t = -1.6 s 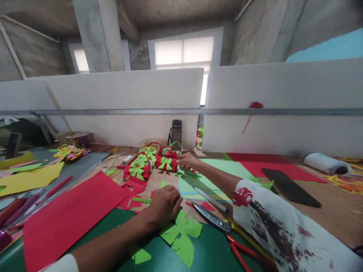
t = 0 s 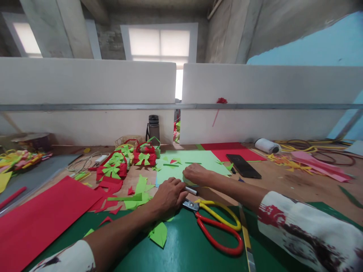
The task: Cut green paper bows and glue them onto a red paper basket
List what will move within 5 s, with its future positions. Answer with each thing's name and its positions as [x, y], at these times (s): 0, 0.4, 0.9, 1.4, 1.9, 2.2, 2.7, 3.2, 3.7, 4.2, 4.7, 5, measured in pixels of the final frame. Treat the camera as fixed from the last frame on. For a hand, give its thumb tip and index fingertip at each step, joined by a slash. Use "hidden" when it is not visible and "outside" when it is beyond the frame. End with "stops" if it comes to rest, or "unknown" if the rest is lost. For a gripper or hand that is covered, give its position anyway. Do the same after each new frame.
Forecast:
light green paper sheet: [190, 164] [189, 163] [198, 152] [241, 160] [241, 165] [233, 155] [218, 183] outside [223, 214] outside outside outside
scissors with red and yellow handles: [209, 217] [209, 217] [209, 217] [197, 225] [209, 225] [206, 192] [198, 187] [189, 181] stops
bunch of green paper cutouts: [158, 231] [158, 231] [158, 231] [162, 229] [144, 202] [140, 196] stops
left hand: [188, 192]/[187, 193] [187, 192]/[186, 192] [188, 193]/[185, 191] [190, 205]/[199, 199] [196, 211]/[197, 209] [191, 194]/[191, 186] [182, 199]/[181, 194] [149, 227]/[166, 222] [169, 265]/[175, 236] [116, 226]/[126, 216] outside outside
right hand: [187, 183]/[184, 177] [191, 177]/[189, 171] [201, 139]/[200, 133] [278, 127]/[262, 110] [284, 132]/[285, 115] [278, 134]/[278, 119] [249, 165]/[240, 155] [244, 238]/[237, 236] [263, 189]/[259, 186] outside outside outside

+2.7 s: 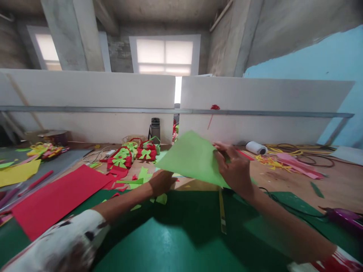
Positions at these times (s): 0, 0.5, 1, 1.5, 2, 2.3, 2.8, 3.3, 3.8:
light green paper sheet: [193, 159] [182, 197] [196, 177] [179, 212] [170, 215] [169, 215] [180, 224] [163, 228] [160, 219]
scissors with red and yellow handles: [188, 175] [181, 169] stops
left hand: [175, 184]/[175, 181] [149, 200]/[161, 198] [162, 222]/[168, 207] [125, 198]/[132, 193] [148, 244]/[158, 243] [154, 257]/[163, 259] [147, 260]/[154, 264] unknown
right hand: [217, 151]/[211, 144] [209, 195]/[201, 189] [224, 167]/[222, 164] [187, 248]/[174, 245] [178, 254]/[172, 255] [178, 270]/[171, 265] [217, 270]/outside [211, 220]/[201, 214] [201, 263]/[198, 271]

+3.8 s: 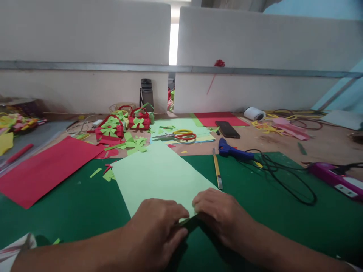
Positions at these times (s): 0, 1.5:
light green paper sheet: [159, 181] [155, 189]
left hand: [180, 232]/[180, 228] [169, 209]/[161, 218]
right hand: [200, 213]/[196, 219] [208, 207]/[209, 206]

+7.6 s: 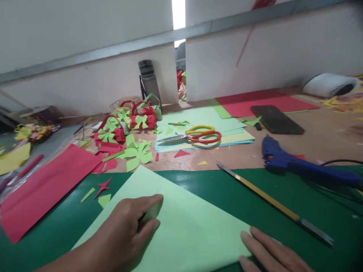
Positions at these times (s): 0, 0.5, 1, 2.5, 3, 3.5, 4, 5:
light green paper sheet: [170, 223] [172, 223] [166, 231] [132, 246] [135, 243] [151, 224] [155, 223] [143, 227]
left hand: [154, 216]/[164, 206] [154, 216]/[163, 208] [157, 219]/[171, 212] outside outside unknown

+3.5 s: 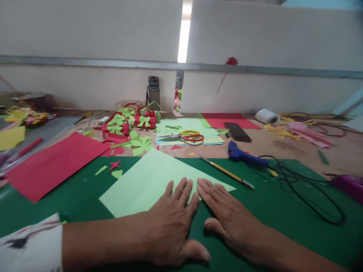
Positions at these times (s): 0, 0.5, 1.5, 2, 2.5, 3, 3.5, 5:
light green paper sheet: [159, 185] [161, 185] [154, 186] [160, 186] [162, 186] [159, 181] [138, 204] [173, 190]
left hand: [215, 264]/[201, 192] outside/[141, 216] outside/[173, 211] unknown
right hand: [202, 222]/[195, 189] [202, 216]/[194, 187] [223, 218]/[216, 192] [228, 190]/[225, 185] [168, 156]/[169, 153] [164, 152]/[164, 150] [186, 198]/[183, 211] [203, 197]/[203, 196]

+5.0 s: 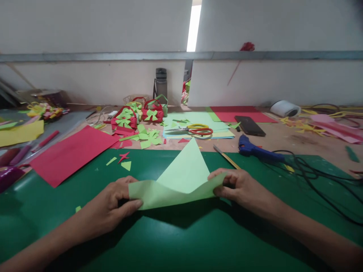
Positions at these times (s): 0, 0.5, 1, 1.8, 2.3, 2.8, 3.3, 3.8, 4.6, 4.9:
light green paper sheet: [180, 181] [176, 176] [174, 177] [173, 177] [175, 175] [176, 172] [176, 172] [176, 172] [178, 170] [180, 171]
left hand: [144, 200]/[137, 214] [143, 188]/[135, 196] [144, 183]/[141, 168] [142, 183]/[139, 161] [143, 185]/[139, 161] [142, 188]/[142, 161] [140, 188]/[146, 163] [140, 187]/[145, 163] [142, 193]/[173, 188] [146, 201]/[180, 198]
right hand: [212, 190]/[211, 188] [210, 173]/[206, 155] [205, 177]/[203, 156] [206, 179]/[201, 160] [205, 176]/[201, 158] [203, 174]/[199, 156] [204, 175]/[200, 154] [203, 175]/[200, 154] [207, 183]/[185, 179] [200, 194]/[179, 193]

